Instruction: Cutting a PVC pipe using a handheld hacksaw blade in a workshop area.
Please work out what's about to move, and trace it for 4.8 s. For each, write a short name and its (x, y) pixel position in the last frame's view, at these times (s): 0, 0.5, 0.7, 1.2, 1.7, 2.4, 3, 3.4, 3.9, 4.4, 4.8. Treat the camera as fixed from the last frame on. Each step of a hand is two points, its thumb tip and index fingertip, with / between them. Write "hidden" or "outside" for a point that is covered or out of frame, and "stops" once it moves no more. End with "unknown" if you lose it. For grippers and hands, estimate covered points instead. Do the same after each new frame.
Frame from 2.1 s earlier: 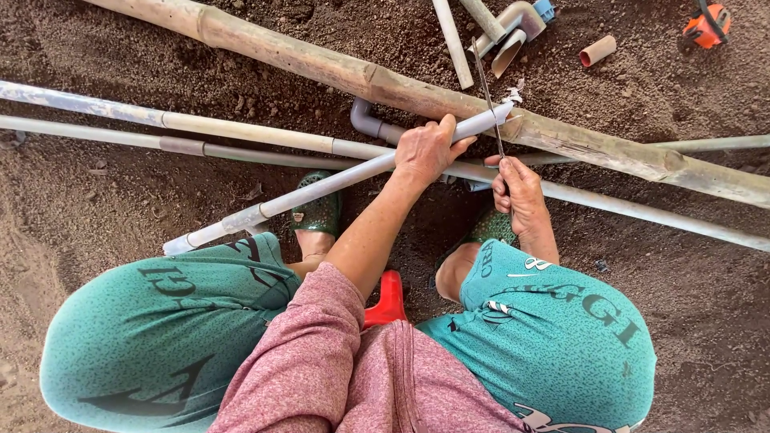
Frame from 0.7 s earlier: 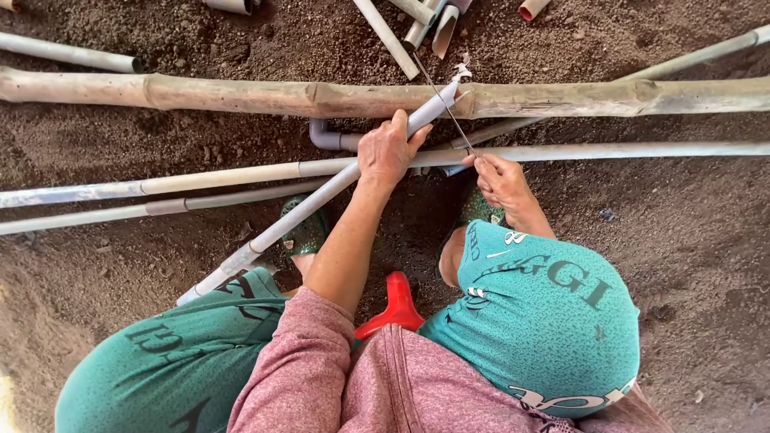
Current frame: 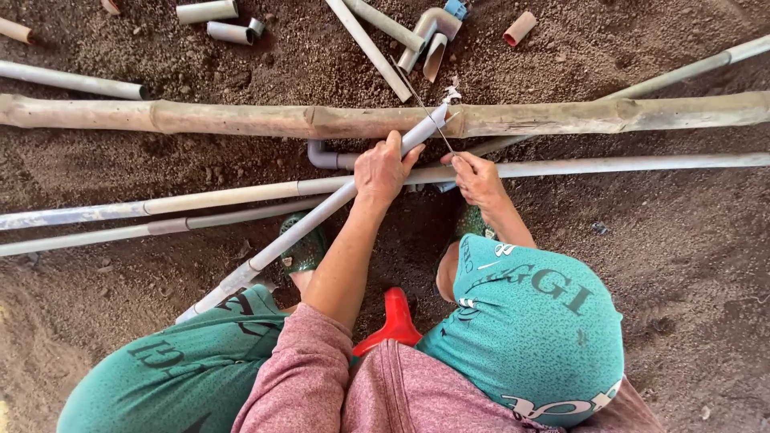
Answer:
right hand: (455, 160)/(444, 161) (457, 161)/(446, 163) (468, 175)/(458, 177) (464, 171)/(455, 171) (458, 161)/(448, 162) (460, 171)/(452, 171) (466, 175)/(458, 175) (467, 177)/(458, 179) (468, 180)/(459, 180) stops

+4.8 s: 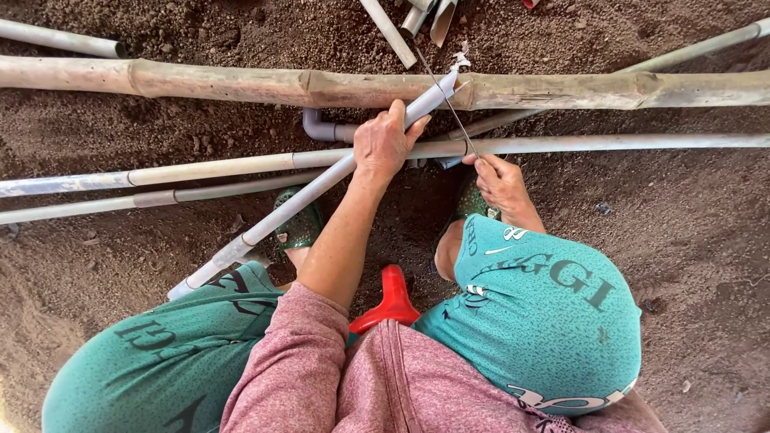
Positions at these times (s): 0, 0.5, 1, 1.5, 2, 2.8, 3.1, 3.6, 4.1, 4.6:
right hand: (477, 162)/(466, 162) (478, 162)/(468, 161) (473, 158)/(462, 158) (472, 156)/(460, 162) (472, 152)/(461, 160) (465, 137)/(454, 146) (474, 147)/(463, 154) (465, 141)/(455, 147) stops

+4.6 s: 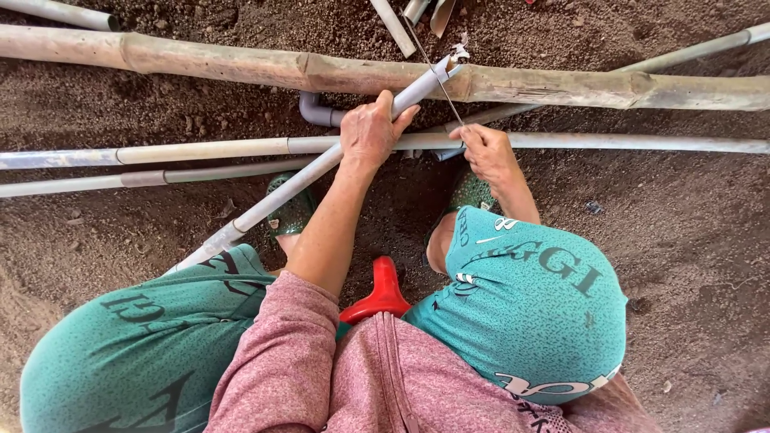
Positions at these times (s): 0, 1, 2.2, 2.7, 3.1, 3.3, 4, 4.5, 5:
right hand: (464, 129)/(453, 136) (471, 140)/(458, 146) (467, 138)/(454, 144) (463, 134)/(452, 140) (473, 142)/(461, 148) (463, 130)/(450, 137) (476, 144)/(464, 150) (467, 134)/(456, 140) (464, 129)/(452, 134)

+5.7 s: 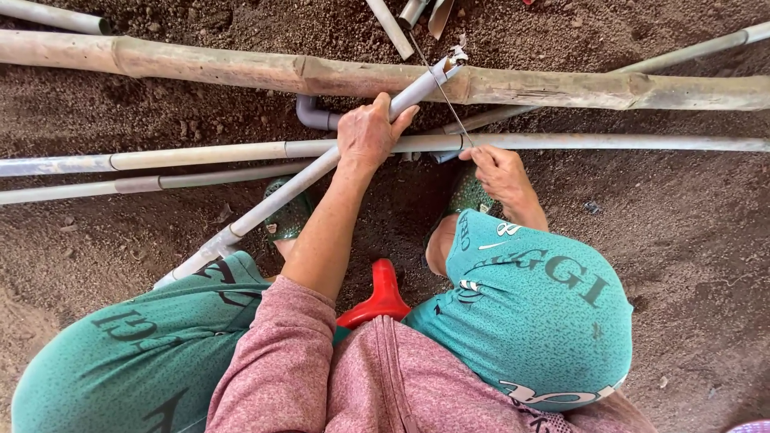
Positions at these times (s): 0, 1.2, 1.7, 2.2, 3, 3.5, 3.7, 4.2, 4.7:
thin metal hacksaw blade: (442, 89) (432, 72) (432, 71) (432, 72) (439, 84) stops
right hand: (476, 151)/(463, 157) (461, 130)/(448, 136) (461, 129)/(447, 135) (462, 131)/(450, 138) (472, 144)/(458, 150) stops

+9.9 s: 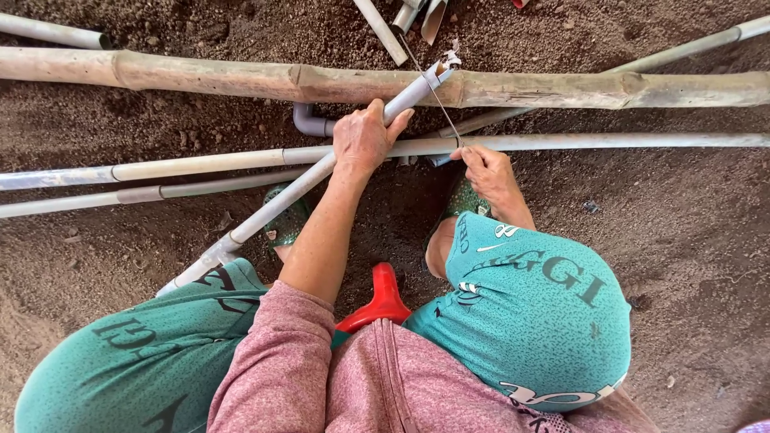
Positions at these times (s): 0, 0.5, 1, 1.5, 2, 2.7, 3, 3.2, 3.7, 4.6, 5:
right hand: (467, 150)/(454, 158) (466, 148)/(454, 156) (466, 150)/(453, 157) (462, 146)/(450, 153) (461, 147)/(450, 153) (454, 134)/(443, 141) (462, 147)/(450, 154) (453, 130)/(440, 137) (453, 132)/(441, 138) (457, 139)/(445, 145) (462, 145)/(448, 151)

